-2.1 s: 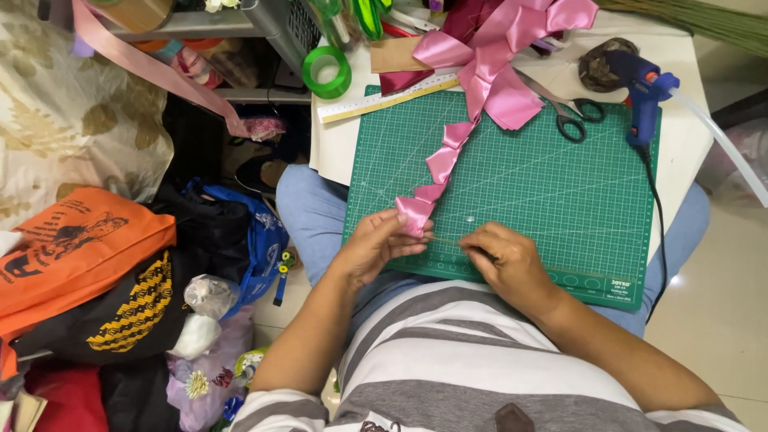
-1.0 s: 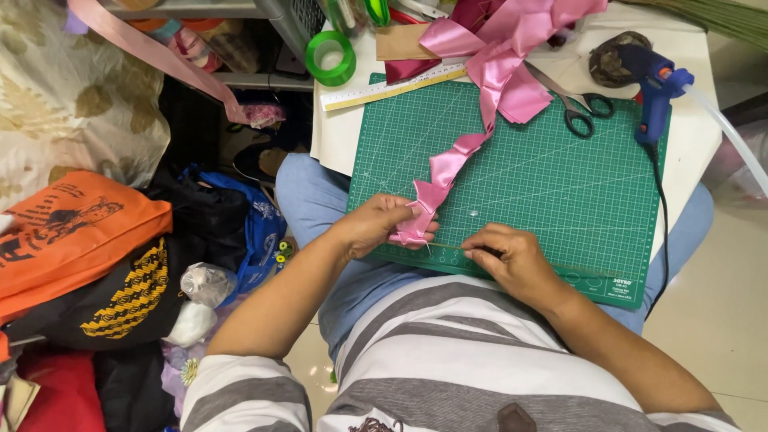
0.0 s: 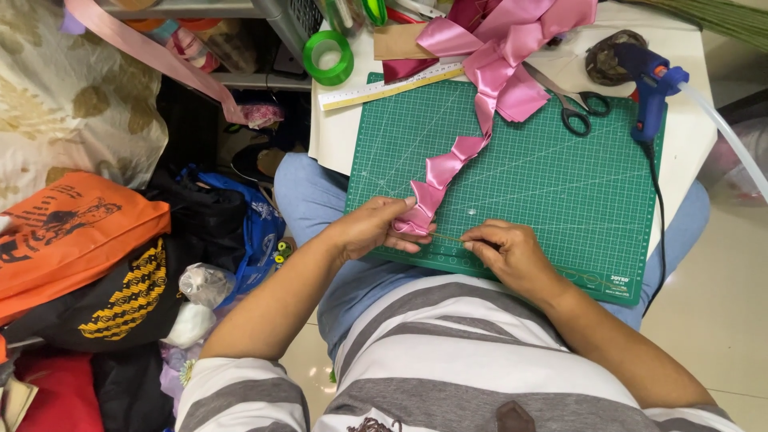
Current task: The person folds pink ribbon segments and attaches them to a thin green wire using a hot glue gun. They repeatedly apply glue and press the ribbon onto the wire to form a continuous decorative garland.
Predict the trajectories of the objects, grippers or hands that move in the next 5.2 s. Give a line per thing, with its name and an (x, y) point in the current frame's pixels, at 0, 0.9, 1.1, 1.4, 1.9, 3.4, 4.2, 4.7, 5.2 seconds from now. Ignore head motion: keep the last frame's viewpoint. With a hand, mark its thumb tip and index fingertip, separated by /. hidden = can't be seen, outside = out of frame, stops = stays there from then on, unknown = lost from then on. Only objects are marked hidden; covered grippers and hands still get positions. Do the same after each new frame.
thin green wire: (522, 254) (522, 254) (521, 255) (519, 254) (519, 250) (483, 254) (467, 245) stops
blue hot glue gun: (652, 82) (652, 82) (652, 82) (652, 82) (652, 82) (657, 86) (473, 214) (474, 215) (479, 208)
left hand: (417, 200)/(431, 219) (421, 229)/(429, 222) (423, 232)/(427, 221) (424, 227)/(429, 220) (421, 220)/(421, 204) (399, 196)/(399, 185) (404, 199)/(396, 182) stops
right hand: (466, 244)/(460, 241) (468, 243)/(458, 236) (466, 244)/(457, 237) (467, 244)/(459, 239) (469, 238)/(461, 231) (633, 108)/(630, 107) (471, 233)/(475, 227) (468, 235)/(475, 230) (474, 226)/(482, 228)

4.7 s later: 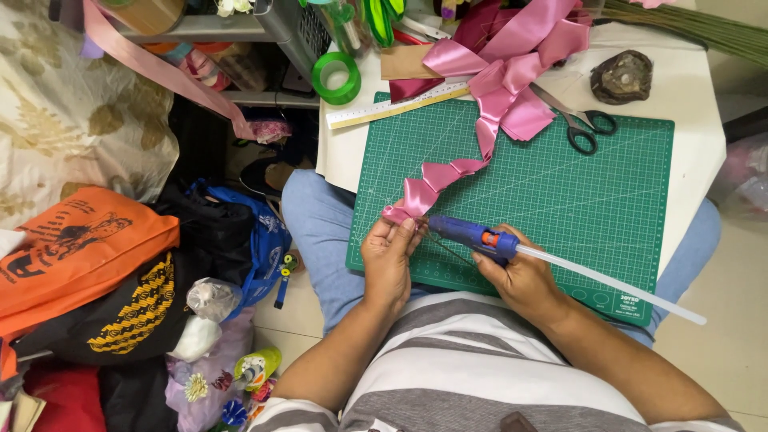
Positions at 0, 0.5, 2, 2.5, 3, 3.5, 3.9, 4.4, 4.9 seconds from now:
thin green wire: (472, 265) (469, 263) (490, 277) (491, 277) (505, 272) (529, 278) stops
blue hot glue gun: (480, 238) (485, 231) (673, 105) (660, 103) stops
left hand: (411, 219)/(403, 202) (410, 220)/(402, 203) (409, 222)/(405, 206) (409, 219)/(407, 206) (412, 214)/(406, 200) (400, 192)/(436, 217) (423, 211)/(436, 226) stops
right hand: (474, 255)/(481, 250) (480, 247)/(488, 248) (653, 119)/(659, 126) (645, 136)/(699, 126) (465, 258)/(465, 247) (490, 275)/(483, 269) (492, 273)/(484, 268) (491, 265)/(482, 260) (488, 264)/(480, 259)

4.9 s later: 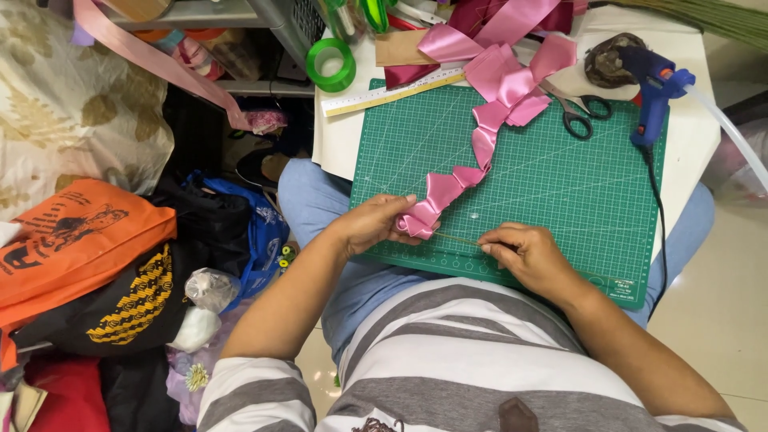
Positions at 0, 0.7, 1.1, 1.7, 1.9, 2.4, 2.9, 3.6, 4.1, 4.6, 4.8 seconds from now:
pink folded ribbon petal strip: (482, 146) (479, 145) (474, 145) (474, 146) (475, 144) (476, 144) (473, 140) stops
thin green wire: (526, 257) (527, 255) (527, 254) (527, 254) (528, 254) (516, 261) (506, 257) (486, 253) stops
blue hot glue gun: (655, 85) (655, 85) (655, 85) (655, 85) (655, 85) (655, 85) (655, 85) (497, 220) (487, 222) stops
left hand: (416, 198)/(432, 217) (416, 190)/(433, 216) (429, 229)/(433, 220) (432, 226)/(428, 224) (437, 230)/(432, 219) (431, 204)/(430, 190) (413, 203)/(413, 192) stops
right hand: (485, 249)/(476, 244) (488, 244)/(476, 240) (489, 246)/(478, 242) (492, 246)/(483, 243) (489, 245)/(480, 240) (485, 244)/(475, 240) (643, 111)/(695, 96) (492, 244)/(500, 263) (492, 243)/(495, 238) (491, 243)/(494, 237) (491, 240)/(494, 231)

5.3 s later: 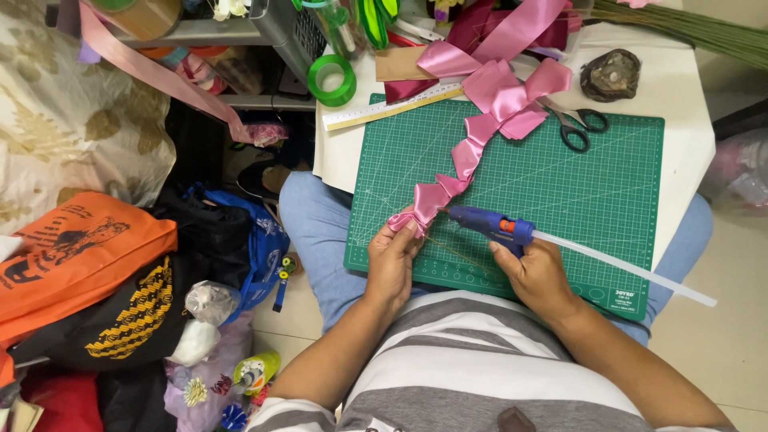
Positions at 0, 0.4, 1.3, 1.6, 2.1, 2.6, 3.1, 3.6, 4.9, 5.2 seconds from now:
pink folded ribbon petal strip: (467, 155) (467, 154) (461, 154) (462, 153) (462, 155) (460, 163) (465, 168) (467, 171) (469, 161) (476, 162)
thin green wire: (486, 270) (488, 274) (497, 279) (500, 279) (512, 275) (529, 279) (532, 276) stops
blue hot glue gun: (494, 226) (498, 219) (660, 96) (643, 87) (643, 97) stops
left hand: (415, 224)/(414, 209) (415, 224)/(415, 210) (409, 224)/(411, 210) (410, 223)/(412, 207) (413, 219)/(412, 214) (418, 198)/(439, 217) (438, 221)/(441, 227) (435, 221)/(441, 226) (438, 245)/(445, 237) (443, 254)/(444, 240)
right hand: (492, 243)/(495, 236) (500, 240)/(503, 240) (642, 109)/(652, 103) (620, 108)/(641, 108) (464, 265)/(462, 238) (485, 277)/(478, 271) (490, 272)/(482, 267) (492, 265)/(483, 260) (492, 258)/(483, 254) (491, 258)/(481, 255)

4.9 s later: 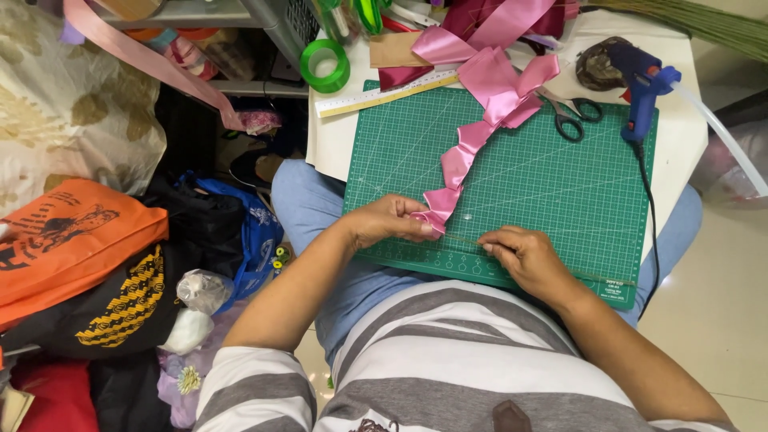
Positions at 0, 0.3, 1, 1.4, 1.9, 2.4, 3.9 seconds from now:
blue hot glue gun: (642, 82) (642, 82) (642, 82) (642, 82) (642, 82) (644, 78) (480, 233)
left hand: (433, 231)/(440, 224) (438, 240)/(439, 227) (442, 230)/(442, 222) (440, 233)/(443, 219) (436, 232)/(439, 216) (428, 227)/(435, 210) (428, 231)/(435, 202)
right hand: (487, 245)/(478, 241) (486, 245)/(476, 242) (482, 251)/(474, 245) (481, 248)/(473, 241) (525, 210)/(531, 195) (631, 94)/(643, 80) (485, 252)/(489, 248)

